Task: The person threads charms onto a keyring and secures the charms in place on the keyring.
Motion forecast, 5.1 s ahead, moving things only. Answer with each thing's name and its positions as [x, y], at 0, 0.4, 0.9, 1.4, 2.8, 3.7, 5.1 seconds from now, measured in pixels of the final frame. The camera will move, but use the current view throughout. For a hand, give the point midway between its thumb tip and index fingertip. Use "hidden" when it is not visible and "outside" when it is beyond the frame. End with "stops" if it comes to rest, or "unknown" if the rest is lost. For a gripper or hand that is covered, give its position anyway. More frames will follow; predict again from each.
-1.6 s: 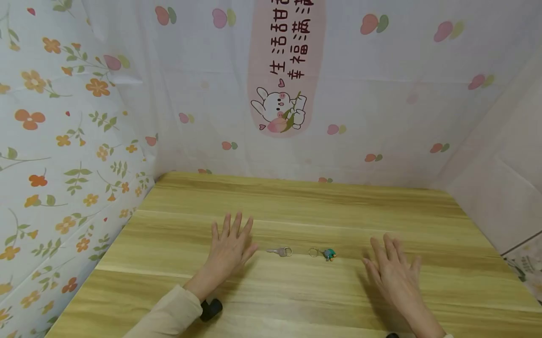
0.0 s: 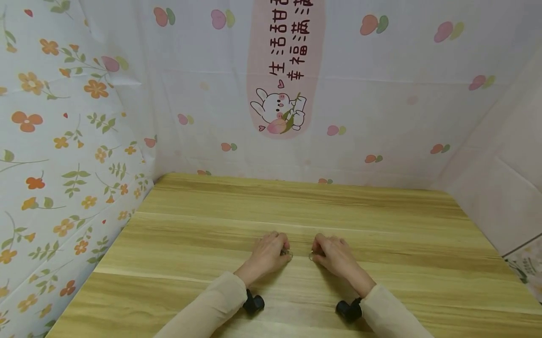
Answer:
silver key with keyring: [285, 253] [289, 257] [295, 262] [302, 268] [303, 268] [303, 266] [305, 274]
teal charm with clasp: [318, 253] [316, 260] [314, 270] [310, 275] [306, 276] [312, 281] [321, 284]
left hand: [291, 255] [291, 258] [297, 264] [303, 264] [305, 263] [306, 259] [310, 273]

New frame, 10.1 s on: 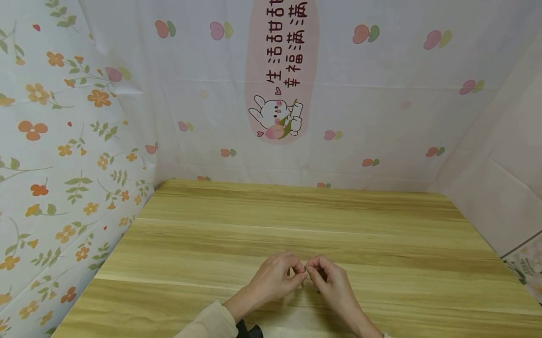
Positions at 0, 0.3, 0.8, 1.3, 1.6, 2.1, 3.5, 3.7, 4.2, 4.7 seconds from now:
silver key with keyring: [302, 280] [303, 281] [303, 280] [303, 281] [303, 281] [304, 281] [305, 278] [302, 276] [292, 269] [294, 270]
teal charm with clasp: [319, 289] [320, 289] hidden hidden hidden hidden [322, 295] [320, 296] [320, 273] [322, 271]
left hand: [307, 280] [308, 281] [307, 282] [307, 283] [307, 282] [306, 283] [308, 278] [305, 269] [297, 258] [293, 268]
right hand: [309, 270] [311, 271] [309, 272] [309, 273] [310, 273] [309, 273] [310, 270] [308, 273] [312, 276] [319, 276]

